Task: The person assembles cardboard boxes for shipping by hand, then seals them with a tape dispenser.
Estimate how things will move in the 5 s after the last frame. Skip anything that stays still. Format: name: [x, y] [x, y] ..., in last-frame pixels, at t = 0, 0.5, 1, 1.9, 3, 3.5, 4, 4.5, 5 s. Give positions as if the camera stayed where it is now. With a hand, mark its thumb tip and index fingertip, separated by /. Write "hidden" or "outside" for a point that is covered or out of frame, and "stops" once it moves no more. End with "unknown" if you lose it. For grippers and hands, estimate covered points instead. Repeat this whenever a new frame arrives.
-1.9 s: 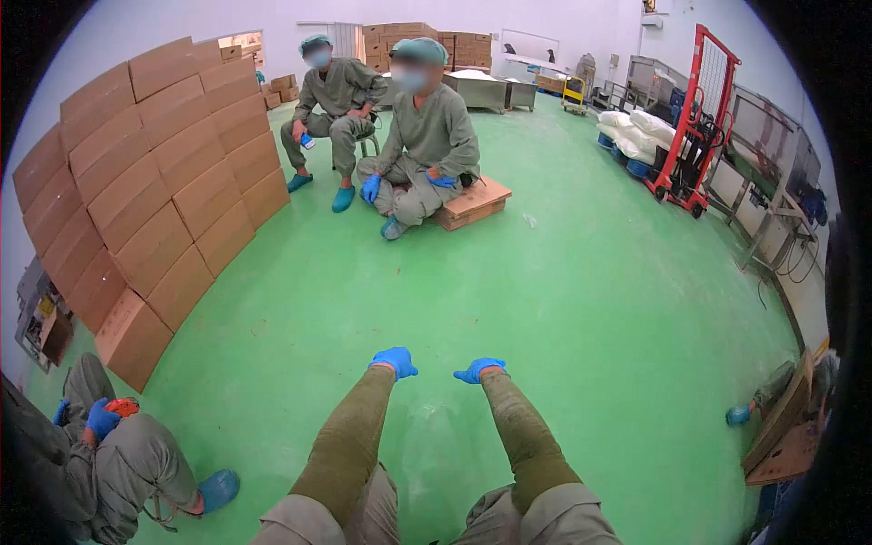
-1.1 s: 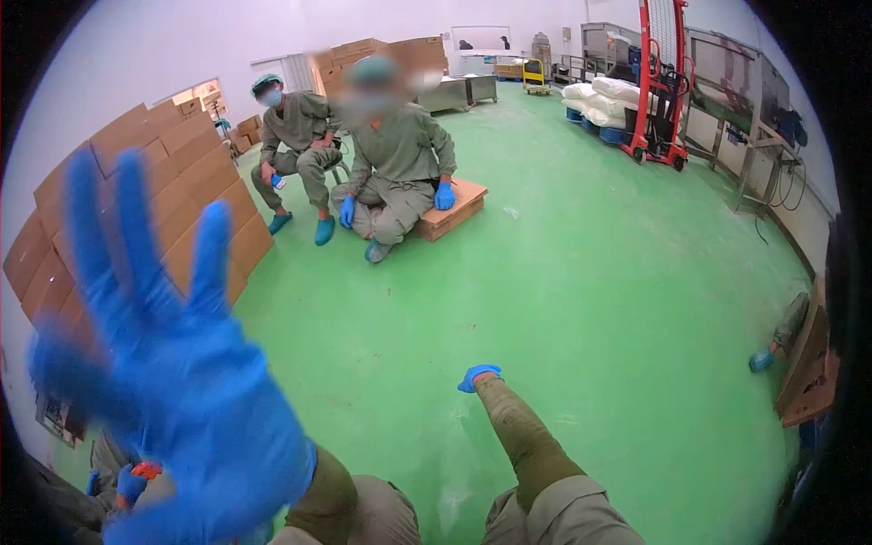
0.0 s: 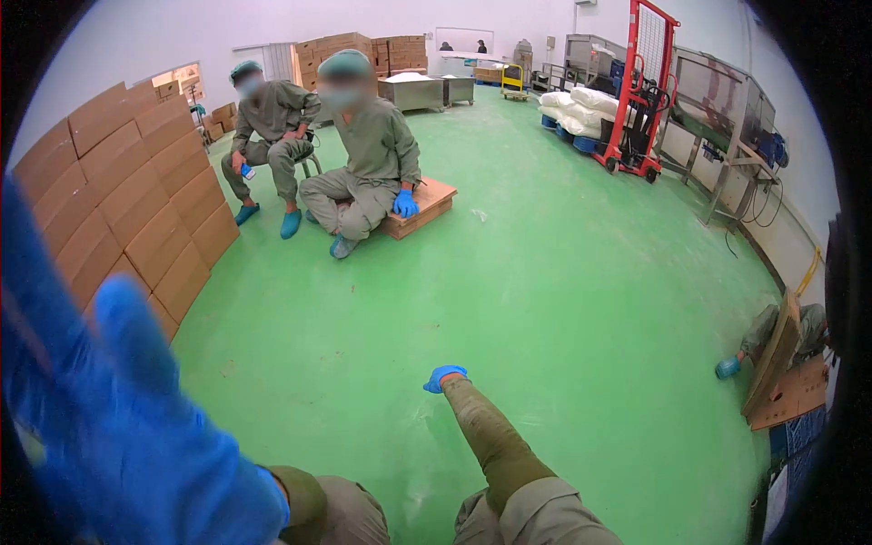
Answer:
right hand: [424, 387]/[437, 380] [422, 387]/[435, 380] [421, 387]/[433, 379] [422, 386]/[433, 378] [375, 317]/[382, 312] [349, 315]/[349, 301] [509, 355]/[521, 357] [767, 451]/[743, 492] [648, 144]/[650, 169]

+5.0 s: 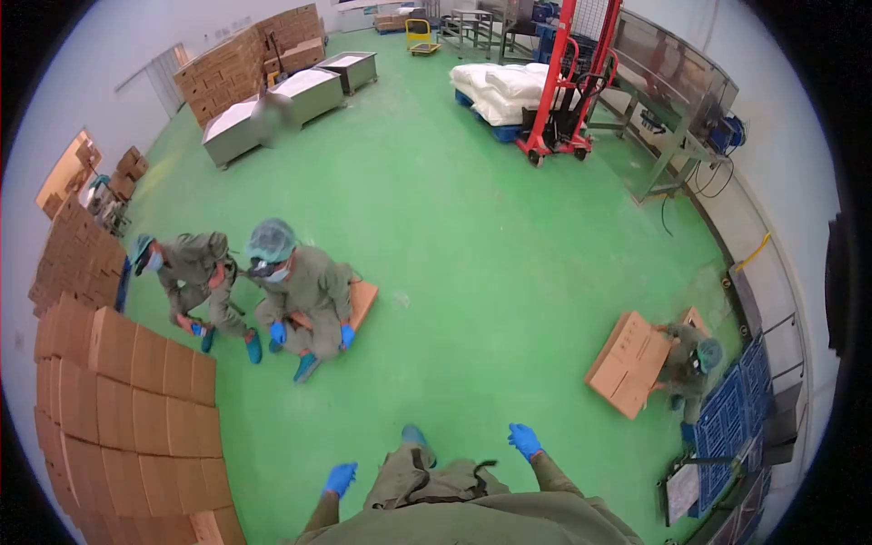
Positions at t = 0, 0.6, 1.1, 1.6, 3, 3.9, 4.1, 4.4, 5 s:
left hand: [354, 465]/[356, 472] [375, 265]/[372, 276] [378, 156]/[374, 164] [397, 78]/[397, 83] [426, 41]/[423, 44] [472, 23]/[471, 25] [481, 18]/[481, 20] [496, 11]/[497, 13] [497, 5]/[500, 7]
right hand: [507, 429]/[507, 433] [497, 230]/[498, 242] [452, 117]/[456, 125] [463, 99]/[466, 105] [471, 27]/[472, 30] [512, 7]/[514, 8] [513, 8]/[514, 9] [507, 11]/[510, 11] [496, 16]/[498, 16]

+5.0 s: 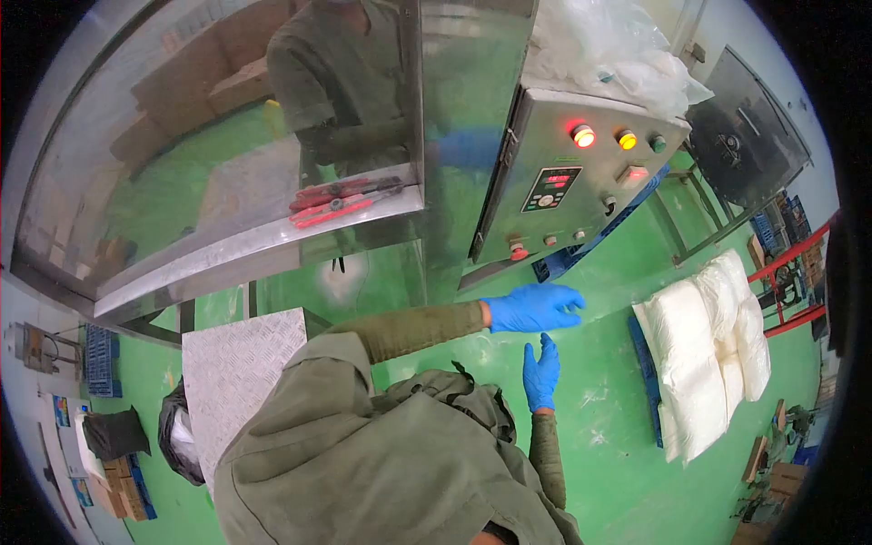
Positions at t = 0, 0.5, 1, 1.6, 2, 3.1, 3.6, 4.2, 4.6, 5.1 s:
left hand: [577, 325]/[582, 309] [620, 429]/[644, 406] [539, 313]/[545, 309] [423, 330]/[423, 332] [383, 347]/[382, 353] [382, 358]/[379, 361] [392, 362]/[388, 367] [429, 363]/[422, 364] [525, 392]/[518, 391] [612, 403]/[604, 399]
right hand: [530, 347]/[545, 336] [493, 330]/[516, 304] [536, 360]/[552, 347] [502, 285]/[538, 260] [498, 283]/[533, 260] [515, 256]/[523, 254] [567, 240]/[580, 234] [620, 216]/[617, 214] [729, 402]/[735, 381] unknown

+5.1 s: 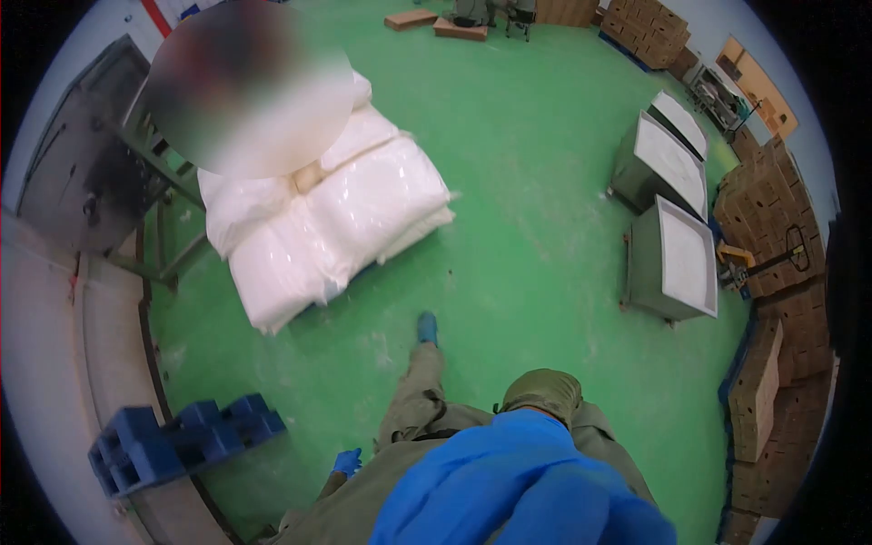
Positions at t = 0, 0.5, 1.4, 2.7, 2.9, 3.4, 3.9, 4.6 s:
left hand: [361, 450]/[359, 454] [402, 164]/[399, 173] [417, 70]/[414, 76] [340, 3]/[340, 6] outside outside/[333, 2] outside outside
right hand: [592, 523]/outside [548, 10]/[520, 3] [492, 65]/[498, 72] [404, 2]/[408, 5] outside/[402, 1] outside outside outside

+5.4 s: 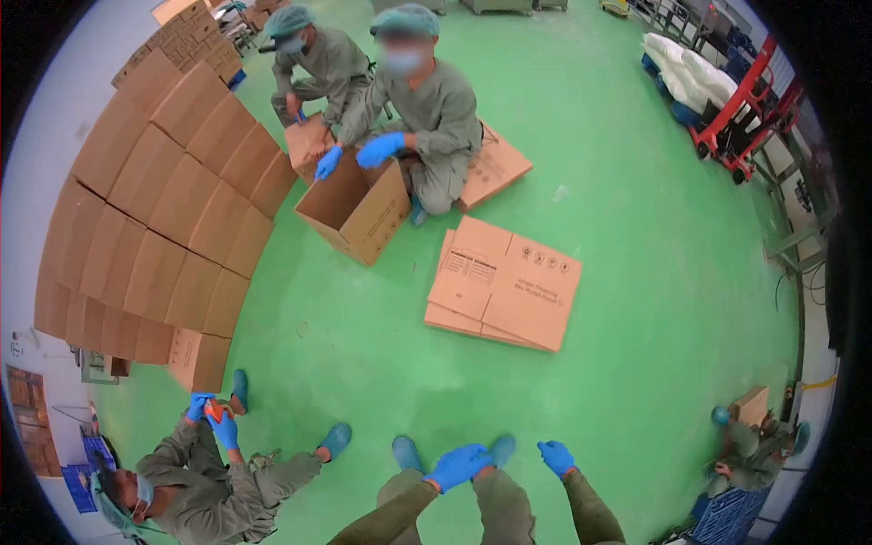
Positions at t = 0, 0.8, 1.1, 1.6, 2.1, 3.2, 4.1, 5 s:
brown cardboard box: [505, 283] [502, 282] [501, 287] [493, 296] [460, 345] [498, 417] [479, 394] [426, 424]
left hand: [488, 459]/[483, 453] [470, 454]/[473, 436] [471, 452]/[474, 436] [466, 448]/[465, 431] [432, 379]/[432, 376] [484, 430]/[484, 422] [414, 394]/[407, 399] [369, 453]/[370, 463]
right hand: [540, 445]/[544, 451] [548, 334]/[563, 337] [541, 343]/[556, 348] [504, 360]/[503, 356] [453, 427]/[445, 425] [554, 410]/[573, 402] [536, 408]/[534, 390] [468, 417]/[469, 416]

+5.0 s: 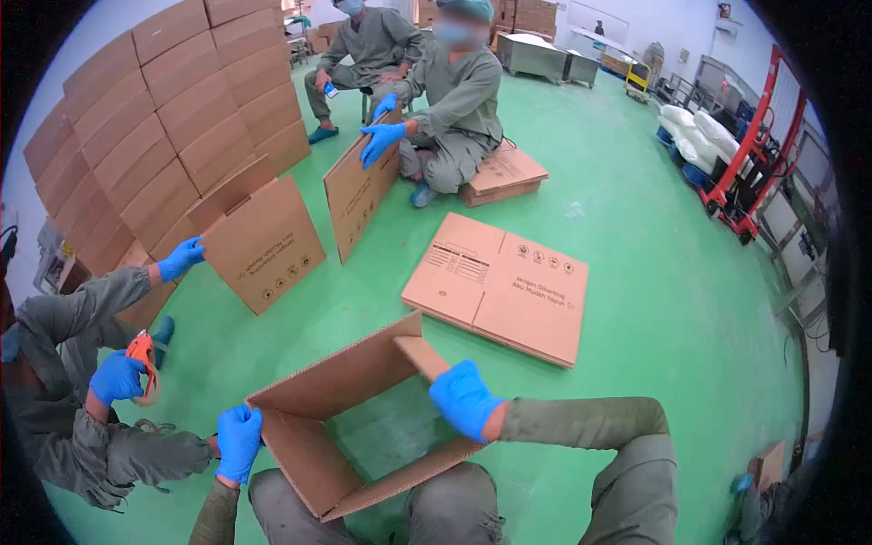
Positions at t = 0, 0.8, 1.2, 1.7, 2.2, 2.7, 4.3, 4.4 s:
left hand: [257, 410]/[251, 430] [325, 458]/[296, 436] [391, 441]/[363, 430] [392, 435]/[369, 425] [389, 431]/[363, 425] [390, 432]/[366, 428] [371, 408]/[377, 372] [377, 418]/[379, 376]
right hand: [445, 395]/[446, 396] [429, 413]/[432, 415] [417, 420]/[431, 417] [413, 430]/[434, 421] [412, 426]/[435, 415] [414, 428]/[434, 418] [391, 360]/[411, 323] [394, 362]/[413, 324]

